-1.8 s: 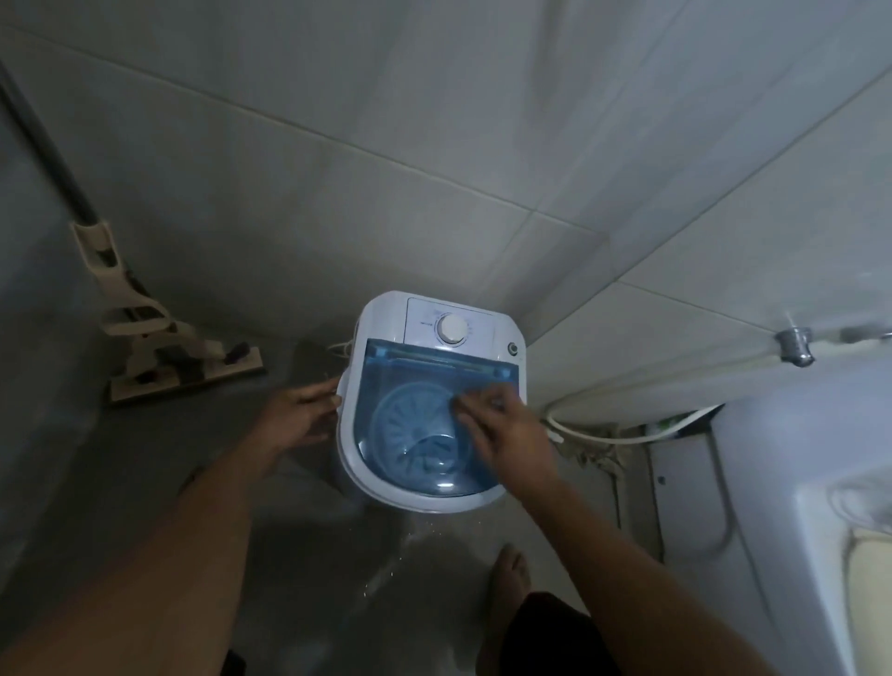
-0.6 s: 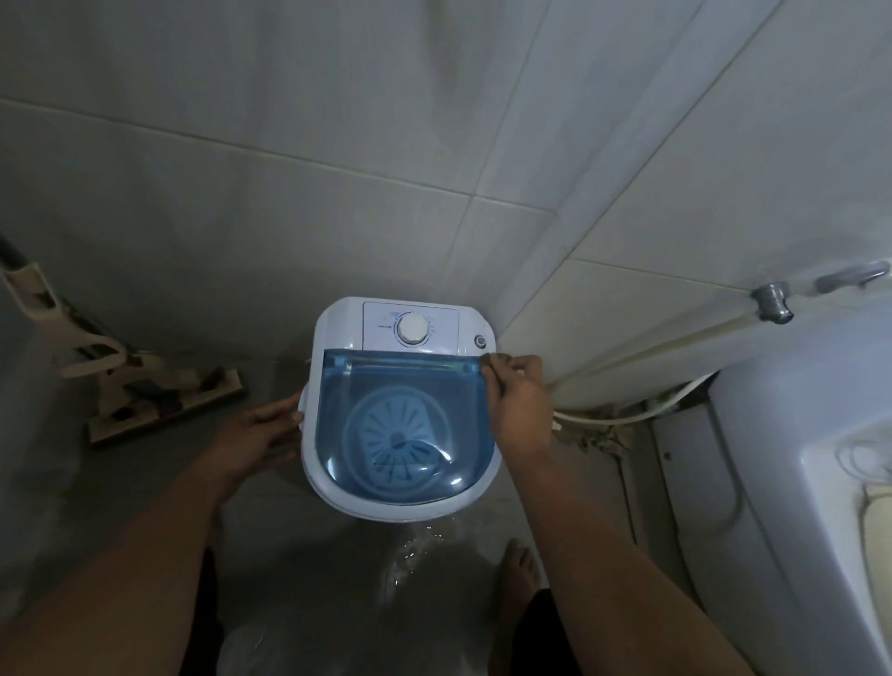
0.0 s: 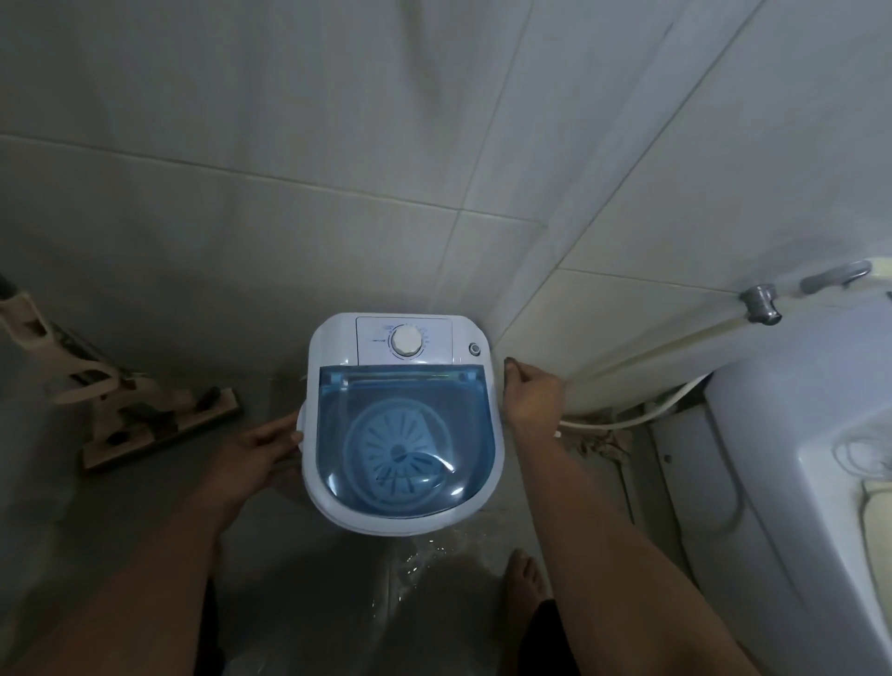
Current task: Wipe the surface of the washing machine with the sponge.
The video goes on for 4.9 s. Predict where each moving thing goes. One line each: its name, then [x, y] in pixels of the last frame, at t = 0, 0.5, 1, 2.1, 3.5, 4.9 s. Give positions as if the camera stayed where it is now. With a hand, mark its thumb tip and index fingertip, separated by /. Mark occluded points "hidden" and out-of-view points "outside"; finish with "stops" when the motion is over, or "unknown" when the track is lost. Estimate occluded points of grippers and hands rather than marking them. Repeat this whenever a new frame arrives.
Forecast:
brown sponge cloth: [510, 365] [483, 336] [448, 321] [396, 366] [489, 336] [280, 463]
left hand: [304, 434]/[307, 411] [288, 421]/[293, 397] [287, 421]/[293, 396] [288, 424]/[293, 401] [288, 424]/[293, 402] [279, 422]/[288, 402]
right hand: [509, 359]/[497, 372] [485, 337]/[479, 342] [451, 325]/[450, 321] [402, 374]/[392, 360] [488, 339]/[487, 339] [294, 474]/[280, 467]

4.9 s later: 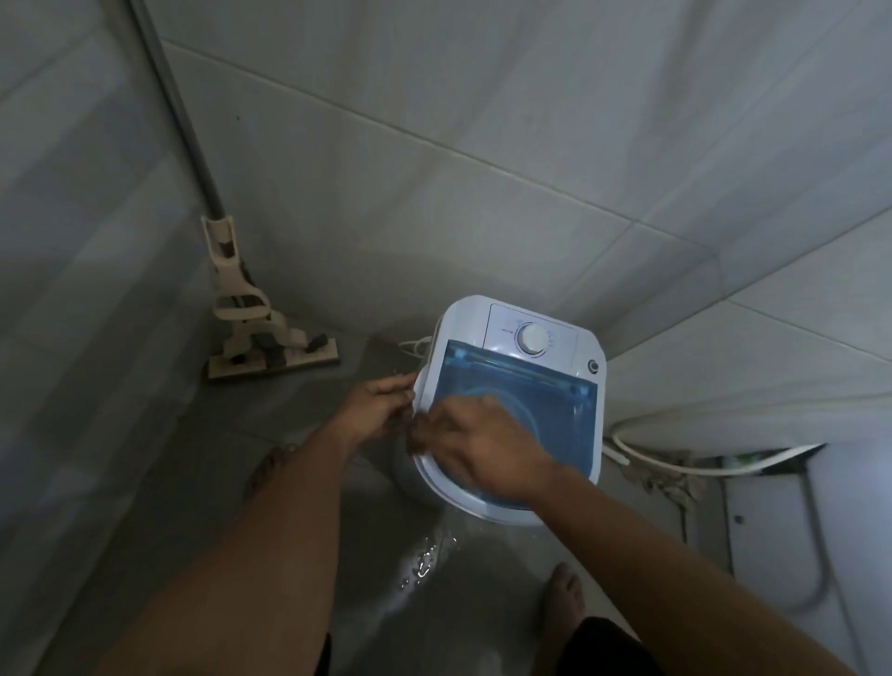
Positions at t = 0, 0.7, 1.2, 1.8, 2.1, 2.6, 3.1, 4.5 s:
brown sponge cloth: [417, 435] [418, 475] [414, 483] [409, 522] [456, 456] [451, 431] [446, 363] [472, 511]
left hand: [414, 396]/[420, 379] [413, 398]/[420, 380] [413, 397]/[421, 381] [414, 397]/[421, 381] [415, 397]/[422, 381] [416, 397]/[425, 381] [416, 399]/[424, 382] [410, 421]/[415, 401]
right hand: [429, 448]/[414, 438] [428, 480]/[414, 468] [426, 493]/[409, 480] [422, 525]/[403, 516] [465, 476]/[456, 451] [462, 447]/[454, 426] [456, 370]/[445, 359] [468, 517]/[455, 494]

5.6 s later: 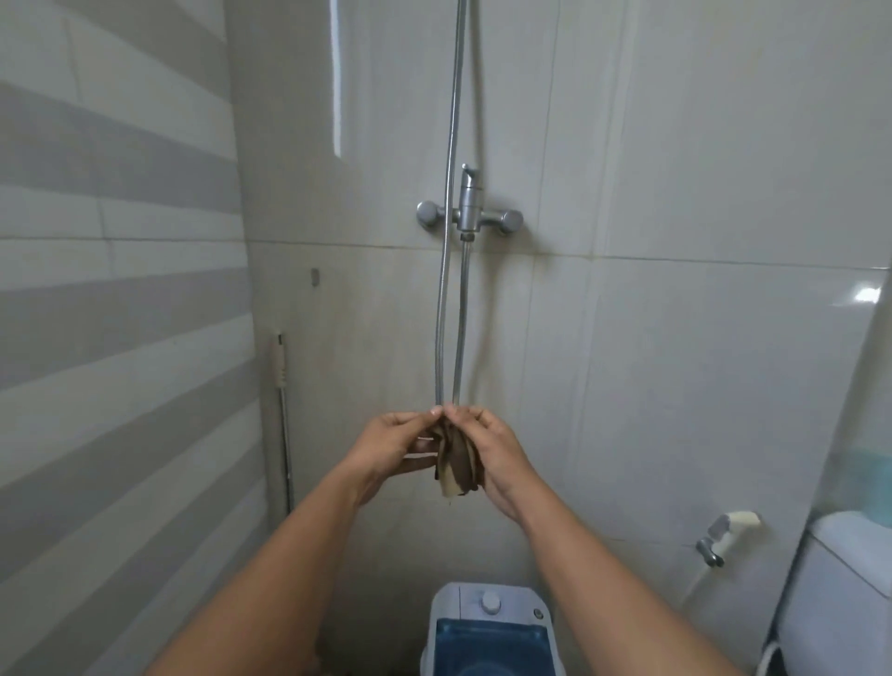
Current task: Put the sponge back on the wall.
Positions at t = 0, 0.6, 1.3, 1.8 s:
brown sponge cloth: [457, 456] [348, 374] [313, 299] [315, 310]
left hand: [442, 412]/[452, 428] [315, 331]/[317, 353] [291, 284]/[297, 266] [304, 303]/[314, 296]
right hand: [441, 410]/[444, 418] [381, 348]/[373, 340] [332, 281]/[322, 275] [324, 303]/[318, 289]

